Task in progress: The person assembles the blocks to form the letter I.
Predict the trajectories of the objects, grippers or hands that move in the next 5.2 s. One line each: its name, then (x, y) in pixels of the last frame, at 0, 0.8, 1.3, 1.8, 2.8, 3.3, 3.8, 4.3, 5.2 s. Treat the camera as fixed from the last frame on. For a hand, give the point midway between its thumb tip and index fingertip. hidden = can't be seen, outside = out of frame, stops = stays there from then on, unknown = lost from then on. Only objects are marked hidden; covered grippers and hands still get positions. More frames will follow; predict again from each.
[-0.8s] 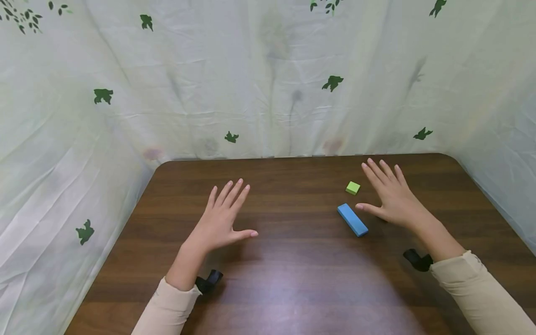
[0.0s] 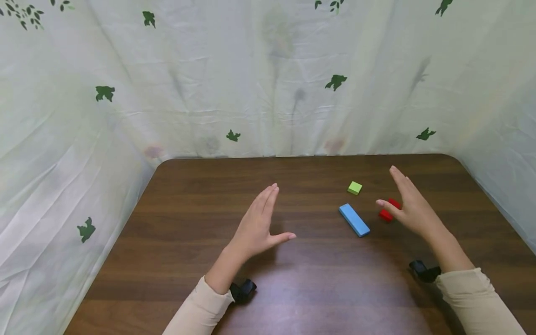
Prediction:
long blue block: (354, 220) (354, 220) (354, 220) (354, 220) (354, 220) (355, 219) (354, 219) (348, 217) (334, 220)
left hand: (279, 211) (309, 217) (323, 219) (334, 221) (343, 219) (345, 218) (343, 218) (337, 217) (324, 220)
right hand: (375, 186) (389, 193) (388, 201) (385, 206) stops

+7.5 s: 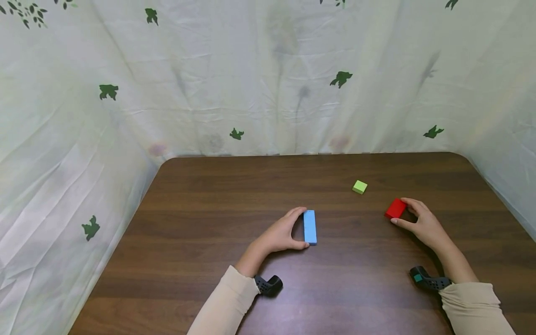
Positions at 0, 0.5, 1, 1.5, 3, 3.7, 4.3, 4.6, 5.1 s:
red rectangular block: (396, 208) (396, 208) (396, 208) (396, 207) (360, 215) (338, 232) (324, 249) (318, 256) (316, 261)

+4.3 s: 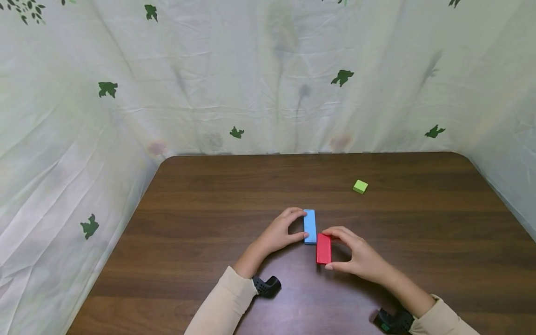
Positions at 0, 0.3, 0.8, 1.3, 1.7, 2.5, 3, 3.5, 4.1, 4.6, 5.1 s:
red rectangular block: (324, 248) (319, 256) (316, 261) (314, 266) (313, 266) (312, 259) stops
right hand: (315, 250) (311, 256) (306, 262) (304, 266) (303, 268) (304, 263) (304, 261) (304, 261) (304, 260) (304, 261) (312, 243)

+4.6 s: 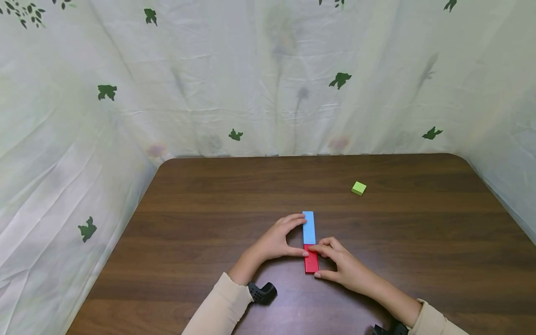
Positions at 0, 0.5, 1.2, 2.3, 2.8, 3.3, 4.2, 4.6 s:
right hand: (303, 262) (311, 244) (326, 210) (353, 183) stops

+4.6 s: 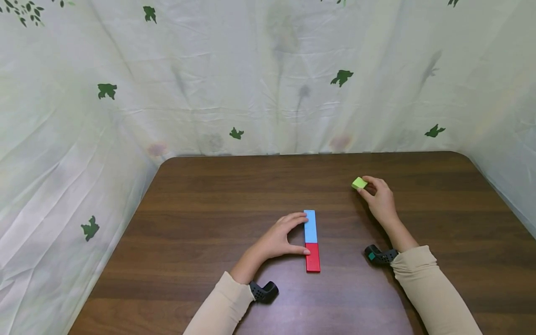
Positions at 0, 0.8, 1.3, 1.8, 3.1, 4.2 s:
small lime green block: (359, 183) (349, 186) (341, 188) (335, 190) (319, 196) (309, 199)
right hand: (353, 183) (342, 185) (334, 187) (328, 190) (313, 195) (303, 198)

